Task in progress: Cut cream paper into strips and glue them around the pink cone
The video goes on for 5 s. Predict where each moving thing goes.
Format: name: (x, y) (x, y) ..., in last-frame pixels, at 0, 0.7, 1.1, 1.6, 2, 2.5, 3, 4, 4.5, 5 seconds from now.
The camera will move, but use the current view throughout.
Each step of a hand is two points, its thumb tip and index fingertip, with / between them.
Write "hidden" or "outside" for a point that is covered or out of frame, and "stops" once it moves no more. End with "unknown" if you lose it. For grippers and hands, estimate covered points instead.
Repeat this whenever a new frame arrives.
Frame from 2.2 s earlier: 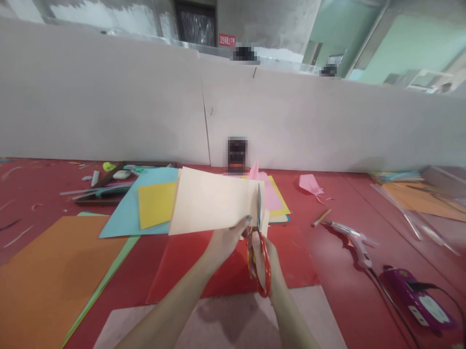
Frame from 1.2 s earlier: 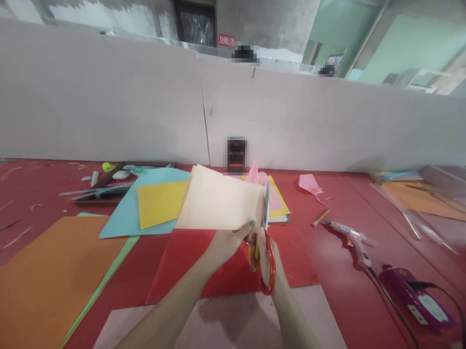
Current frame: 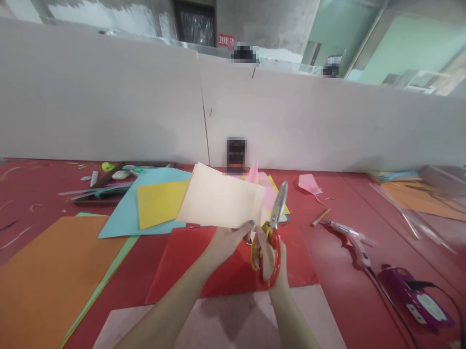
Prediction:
folded cream paper sheet: (221, 199) (238, 195) (162, 194) (188, 194) (194, 193) (191, 195) (193, 195) (194, 196) (194, 194) (210, 198)
red and yellow handled scissors: (272, 233) (281, 232) (241, 249) (243, 245) (246, 244) (246, 244) (246, 243) (245, 243) (244, 242) (251, 238)
left hand: (253, 222)/(250, 238) (253, 223)/(251, 236) (215, 198)/(220, 211) (228, 205)/(233, 213) (231, 206)/(236, 213) (230, 205)/(236, 213) (231, 205)/(237, 211) (231, 206)/(236, 212) (230, 205)/(234, 214) (240, 211)/(243, 223)
right hand: (259, 228)/(260, 245) (266, 229)/(266, 245) (228, 249)/(234, 256) (233, 243)/(234, 256) (233, 241)/(234, 250) (235, 241)/(234, 251) (235, 241)/(236, 252) (235, 241)/(237, 255) (233, 245)/(239, 259) (243, 235)/(242, 251)

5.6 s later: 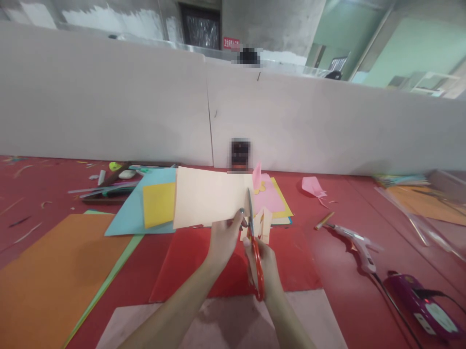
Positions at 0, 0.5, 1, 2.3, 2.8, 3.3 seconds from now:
folded cream paper sheet: (213, 198) (224, 199) (224, 200) (228, 199) (234, 200) (235, 200)
red and yellow handled scissors: (253, 238) (257, 238) (261, 237) (262, 237) (264, 237) (266, 237)
left hand: (243, 212)/(244, 223) (252, 217)/(253, 228) (252, 218)/(253, 230) (255, 220)/(253, 230) (257, 223)/(254, 235) (258, 224)/(258, 231)

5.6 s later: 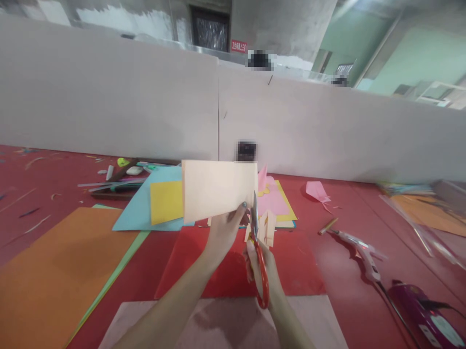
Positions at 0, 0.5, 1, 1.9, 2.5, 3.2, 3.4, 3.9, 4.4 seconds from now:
folded cream paper sheet: (219, 188) (217, 190) (217, 189) (219, 188) (218, 187) (225, 189) (229, 191) stops

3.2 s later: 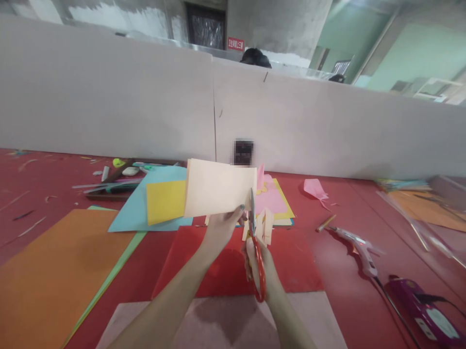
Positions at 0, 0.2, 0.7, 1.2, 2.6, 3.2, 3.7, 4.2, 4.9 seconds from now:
folded cream paper sheet: (221, 188) (224, 190) (223, 190) (223, 191) (230, 196) (235, 203) (235, 203) (234, 203) (246, 206)
red and yellow handled scissors: (256, 238) (257, 238) (257, 239) (257, 239) (259, 240) (266, 238) (265, 239) (265, 238) (277, 234)
left hand: (244, 208)/(244, 219) (246, 210)/(245, 222) (247, 210)/(245, 223) (247, 211)/(248, 221) (249, 212)/(247, 229) (253, 220)/(251, 235) (253, 219)/(250, 236) (252, 219)/(248, 237) (259, 226)/(257, 240)

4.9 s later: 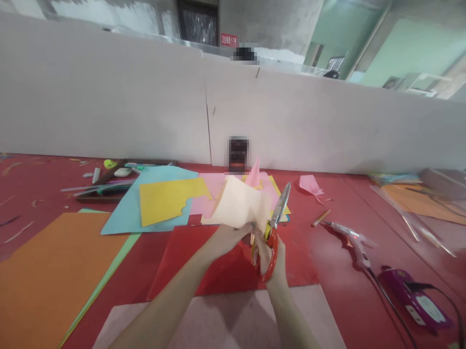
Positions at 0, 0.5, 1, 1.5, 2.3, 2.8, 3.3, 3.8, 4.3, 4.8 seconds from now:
folded cream paper sheet: (241, 205) (202, 187) (207, 188) (209, 191) (212, 191) (218, 191) (224, 195) (224, 195) (232, 199) (231, 199)
red and yellow handled scissors: (272, 231) (251, 236) (246, 240) (248, 239) (247, 239) (250, 237) (251, 238) (252, 238) (257, 236) (257, 236)
left hand: (254, 224)/(253, 238) (227, 197)/(227, 219) (230, 201)/(228, 221) (231, 202)/(231, 222) (232, 202)/(231, 223) (235, 205)/(233, 226) (240, 209)/(236, 233) (239, 210)/(236, 234) (244, 217)/(238, 238) (244, 216)/(237, 238)
right hand: (256, 229)/(258, 243) (241, 234)/(243, 244) (235, 241)/(238, 253) (236, 239)/(240, 252) (237, 240)/(244, 258) (242, 237)/(241, 251) unknown

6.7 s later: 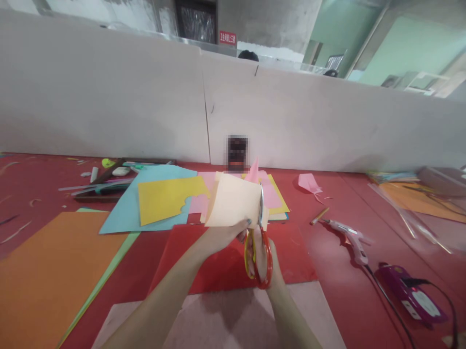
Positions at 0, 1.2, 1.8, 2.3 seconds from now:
folded cream paper sheet: (234, 202) (194, 180) (219, 186) (217, 186)
red and yellow handled scissors: (260, 235) (244, 241) stops
left hand: (247, 220)/(241, 239) (223, 193)/(225, 212) (237, 203)/(238, 211) (237, 203)/(239, 212)
right hand: (255, 228)/(250, 248) (234, 241)/(236, 250) (238, 237)/(238, 251) (238, 236)/(238, 251)

